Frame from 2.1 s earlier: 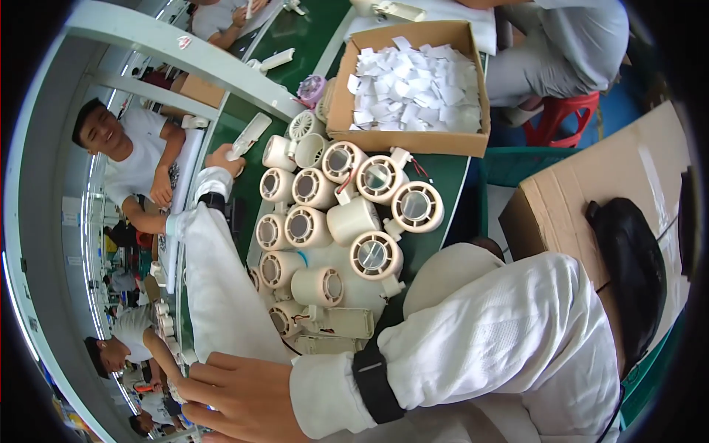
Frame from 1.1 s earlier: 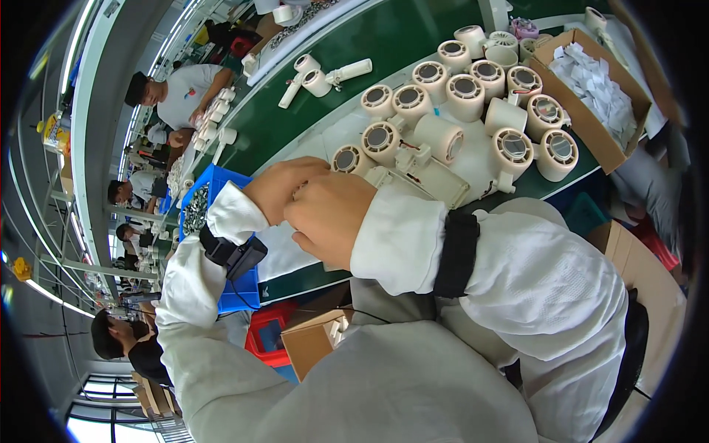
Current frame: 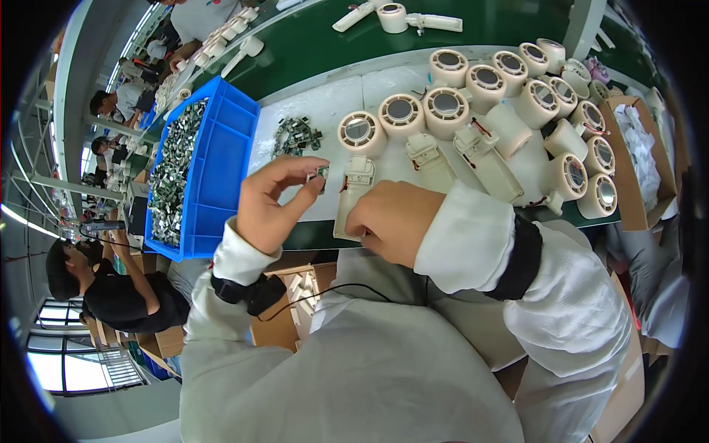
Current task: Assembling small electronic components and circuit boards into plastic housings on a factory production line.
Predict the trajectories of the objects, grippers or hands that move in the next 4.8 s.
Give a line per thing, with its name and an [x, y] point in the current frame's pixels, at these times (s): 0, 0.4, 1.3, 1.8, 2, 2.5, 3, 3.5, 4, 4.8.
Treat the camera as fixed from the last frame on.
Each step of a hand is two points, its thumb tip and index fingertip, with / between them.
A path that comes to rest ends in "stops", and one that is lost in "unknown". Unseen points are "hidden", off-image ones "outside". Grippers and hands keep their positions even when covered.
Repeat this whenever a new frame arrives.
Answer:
cream handheld fan housing: [358, 168] [359, 173] [342, 164] [351, 163] [375, 167] [392, 164] [356, 180] [358, 178] [353, 187] [334, 185]
small green circuit board: [320, 174] [329, 220] [321, 188] [320, 178] [349, 171] [351, 162] [333, 169] [333, 168] [332, 179] [296, 193]
left hand: [315, 185]/[320, 165] [328, 228]/[331, 208] [312, 189]/[312, 172] [313, 181]/[315, 165] [339, 183]/[336, 162] [343, 175]/[342, 153] [328, 180]/[332, 161] [328, 180]/[327, 160] [328, 192]/[329, 172] [294, 201]/[295, 184]
right hand: [373, 229]/[364, 218] [360, 196]/[354, 189] [336, 181]/[343, 174] [336, 177]/[345, 173] [362, 178]/[365, 168] [374, 168]/[377, 166] [346, 176]/[352, 166] [346, 175]/[348, 165] [345, 182]/[347, 173] [321, 191]/[325, 183]

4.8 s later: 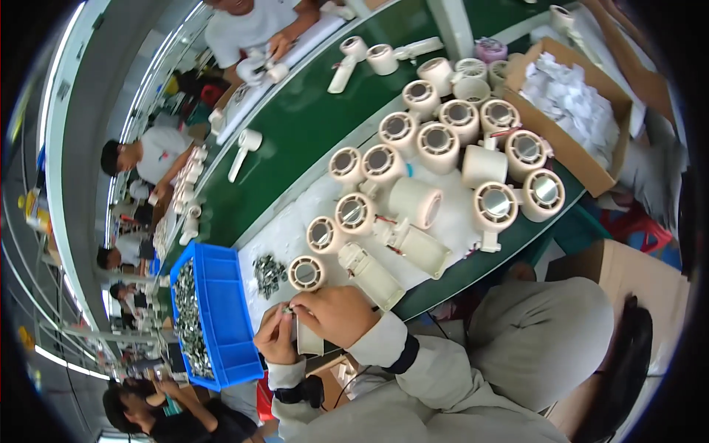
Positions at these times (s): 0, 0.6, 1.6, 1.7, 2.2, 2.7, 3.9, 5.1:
cream handheld fan housing: [308, 301] [312, 302] [335, 299] [336, 300] [335, 299] [334, 297] [392, 286] [380, 272]
small green circuit board: [288, 311] [292, 312] [303, 310] [300, 309] [301, 310] [302, 308] [322, 306] [330, 288]
left hand: [289, 318]/[284, 304] [291, 318]/[289, 304] [303, 319]/[295, 306] [302, 319]/[293, 306] [301, 318]/[296, 305] [302, 316]/[295, 303] [321, 320]/[320, 305] [326, 302]/[327, 286]
right hand: [299, 309]/[301, 301] [302, 315]/[306, 309] [311, 312]/[309, 305] [312, 313]/[310, 306] [312, 312]/[311, 306] [310, 311]/[309, 303] [344, 309]/[340, 300] [330, 309]/[325, 305]

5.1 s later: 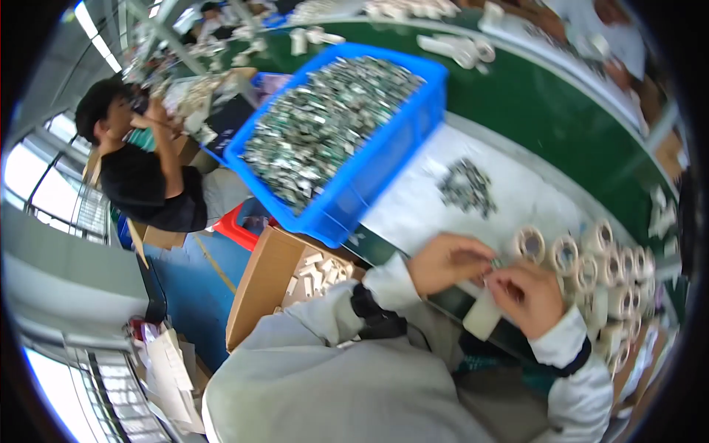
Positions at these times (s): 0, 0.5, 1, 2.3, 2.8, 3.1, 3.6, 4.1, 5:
cream handheld fan housing: [504, 282] [512, 277] [510, 276] [509, 269] [560, 295] [590, 176] [633, 200] stops
cream handheld fan housing: [450, 50] [450, 50] [450, 50] [450, 50] [450, 50] [450, 50] [501, 68] [494, 67] [468, 223]
left hand: [478, 269]/[491, 258] [475, 276]/[483, 259] [476, 274]/[485, 256] [469, 274]/[479, 256] [477, 261]/[482, 207] [547, 133]/[543, 111] [510, 90]/[507, 67] [487, 75]/[489, 57] [478, 268]/[473, 266]
right hand: [492, 288]/[492, 280] [503, 285]/[505, 276] [496, 289]/[498, 280] [491, 276]/[495, 271] [491, 280]/[502, 254] [494, 341]/[529, 304] [463, 349]/[475, 329] [463, 333]/[466, 324] [476, 329]/[493, 312]

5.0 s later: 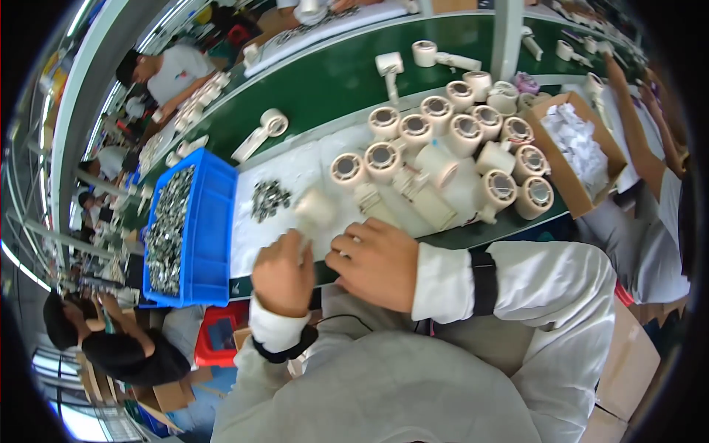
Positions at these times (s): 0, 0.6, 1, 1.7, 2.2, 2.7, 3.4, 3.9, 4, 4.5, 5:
cream handheld fan housing: [308, 219] [342, 244] [349, 229] [349, 231] stops
small green circuit board: hidden hidden hidden hidden hidden hidden hidden hidden hidden [289, 234] [320, 246]
left hand: [308, 243]/[300, 245] [336, 272]/[323, 273] [336, 255]/[321, 252] [323, 259]/[319, 250] [337, 263]/[332, 254] [316, 247]/[315, 240] [324, 249]/[325, 247] [318, 251]/[315, 245] [294, 238]/[291, 230] [282, 239]/[281, 224] [316, 254]/[314, 235]
right hand: [347, 283]/[339, 263] [360, 261]/[338, 242] [339, 255]/[325, 237] [343, 243]/[326, 216] [346, 246]/[329, 228] [336, 241]/[329, 235] [337, 247]/[336, 238] [337, 246]/[338, 238] [339, 246]/[340, 237] [328, 245]/[330, 237] [326, 246]/[329, 238]

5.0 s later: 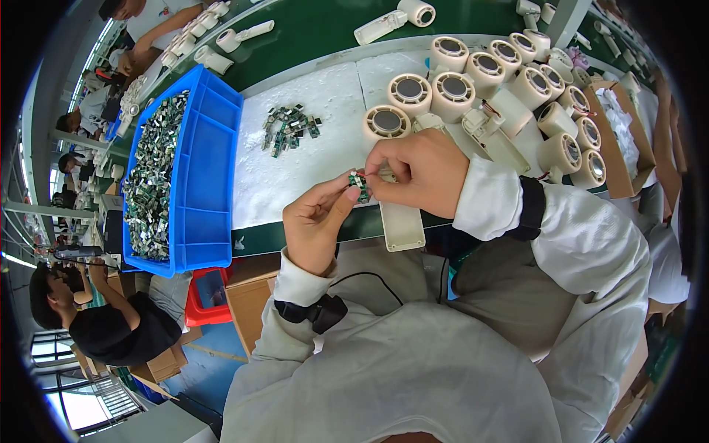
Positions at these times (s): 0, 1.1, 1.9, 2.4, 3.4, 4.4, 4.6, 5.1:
cream handheld fan housing: [394, 173] [395, 183] [388, 178] [389, 179] [369, 135] outside stops
small green circuit board: [358, 185] [367, 202] [361, 187] [364, 190] hidden hidden hidden hidden
cream handheld fan housing: [243, 35] [243, 35] [243, 35] [243, 35] [243, 35] [300, 4] [321, 7] [346, 56]
left hand: [353, 195]/[349, 170] [357, 209]/[363, 195] [353, 196]/[353, 176] [359, 199]/[355, 178] [312, 135]/[315, 111] [343, 17]/[331, 7] [336, 26]/[329, 16] [319, 84]/[324, 65]
right hand: [374, 185]/[377, 175] [380, 196]/[381, 188] [382, 186]/[380, 178] [385, 185]/[385, 178] [316, 145]/[323, 108] [406, 212]/[415, 207] [405, 222]/[413, 215] [419, 232]/[433, 220]

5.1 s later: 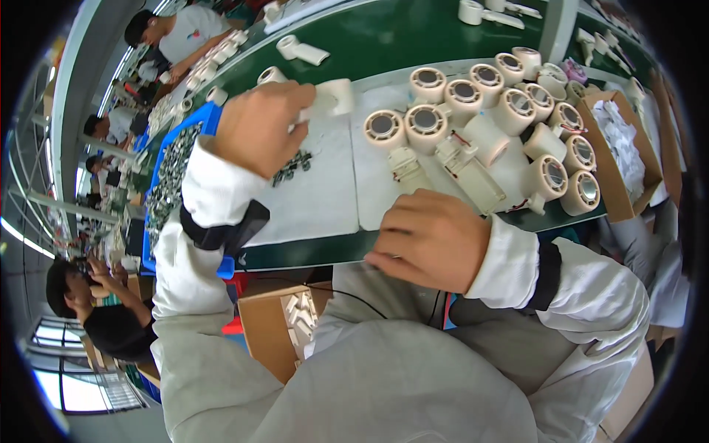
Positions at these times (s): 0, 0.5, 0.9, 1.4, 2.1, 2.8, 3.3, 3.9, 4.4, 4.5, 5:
cream handheld fan housing: [319, 102] [319, 196] [317, 197] [316, 196] [330, 204] [329, 208] [318, 210] [314, 210] [308, 216] [307, 216] [295, 207]
small green circuit board: hidden hidden hidden hidden [278, 198] [303, 226] [334, 205] stops
left hand: [300, 128]/[302, 110] [331, 227]/[314, 219] [335, 210]/[324, 210] [324, 227]/[319, 219] [284, 206]/[278, 193] [306, 234]/[302, 214] [332, 217]/[332, 198] [330, 222]/[326, 201] [330, 227]/[321, 205] [331, 227]/[321, 205] [327, 219]/[323, 197]
right hand: [382, 264]/[395, 253] [379, 229]/[378, 217] [344, 204]/[337, 194] [342, 207]/[342, 202] [352, 216]/[351, 208] [357, 214]/[358, 210] [351, 212]/[350, 205] [346, 214]/[347, 205] [340, 218]/[344, 208] [337, 220]/[342, 211] [343, 216]/[339, 206]

